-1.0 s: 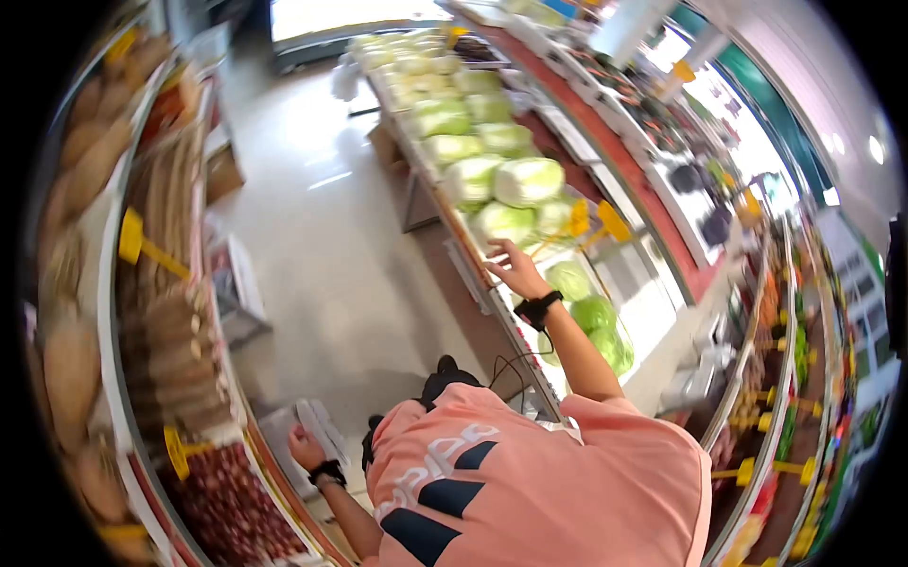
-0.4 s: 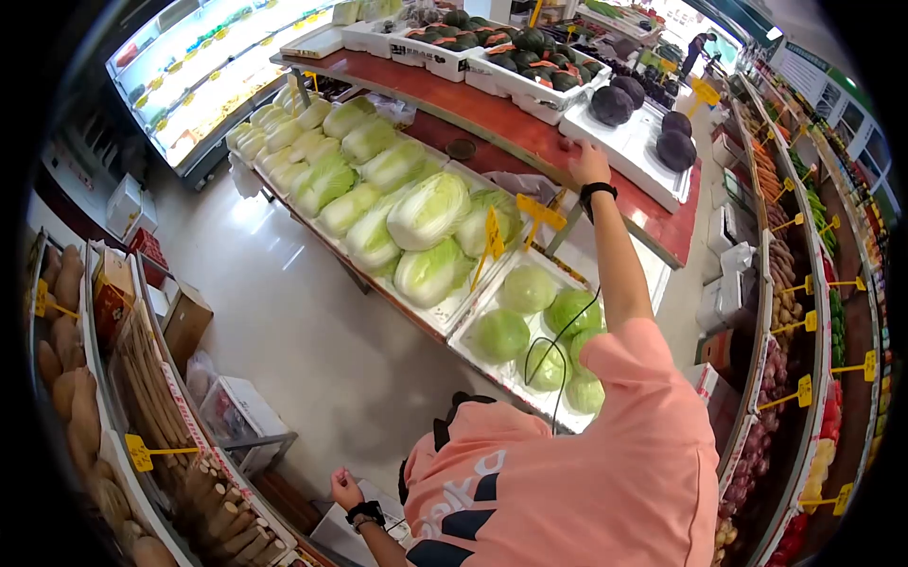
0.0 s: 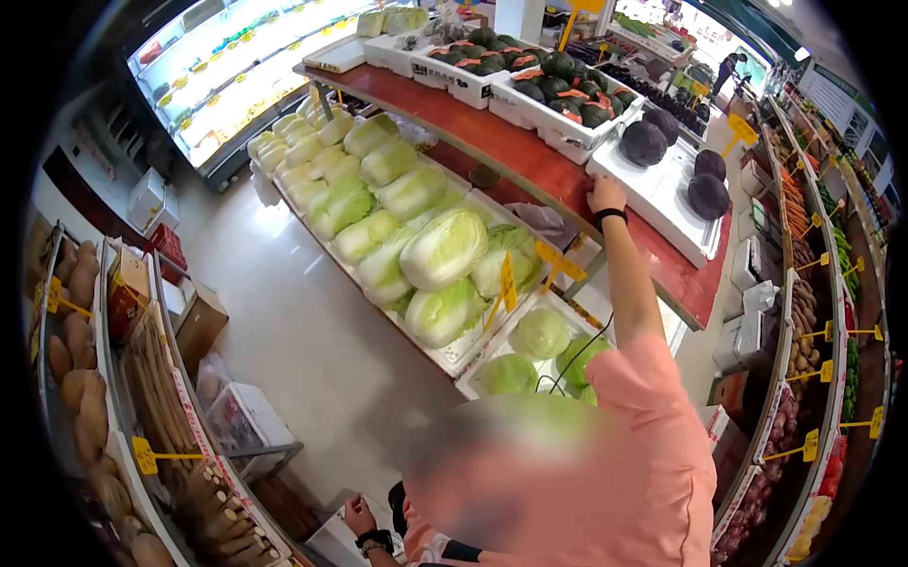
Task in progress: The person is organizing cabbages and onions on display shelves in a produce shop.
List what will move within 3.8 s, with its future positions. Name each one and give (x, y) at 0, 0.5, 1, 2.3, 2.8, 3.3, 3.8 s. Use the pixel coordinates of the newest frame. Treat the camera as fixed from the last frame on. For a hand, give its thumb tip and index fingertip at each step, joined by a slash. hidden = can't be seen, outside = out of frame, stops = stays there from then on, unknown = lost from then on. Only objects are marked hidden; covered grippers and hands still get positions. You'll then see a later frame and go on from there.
small red onion: (355, 503) (358, 513) (377, 563) (487, 548) hidden hidden hidden
small red onion: (590, 183) (502, 173) (283, 427) outside outside outside hidden
left hand: (361, 499)/(358, 497) (364, 508)/(360, 506) (378, 560)/(375, 559) (479, 554)/(482, 548) (496, 493)/(493, 490) (559, 533)/(560, 528) (626, 562)/(627, 558)
right hand: (592, 191)/(592, 182) (510, 163)/(499, 159) (280, 433)/(281, 429) outside outside outside outside

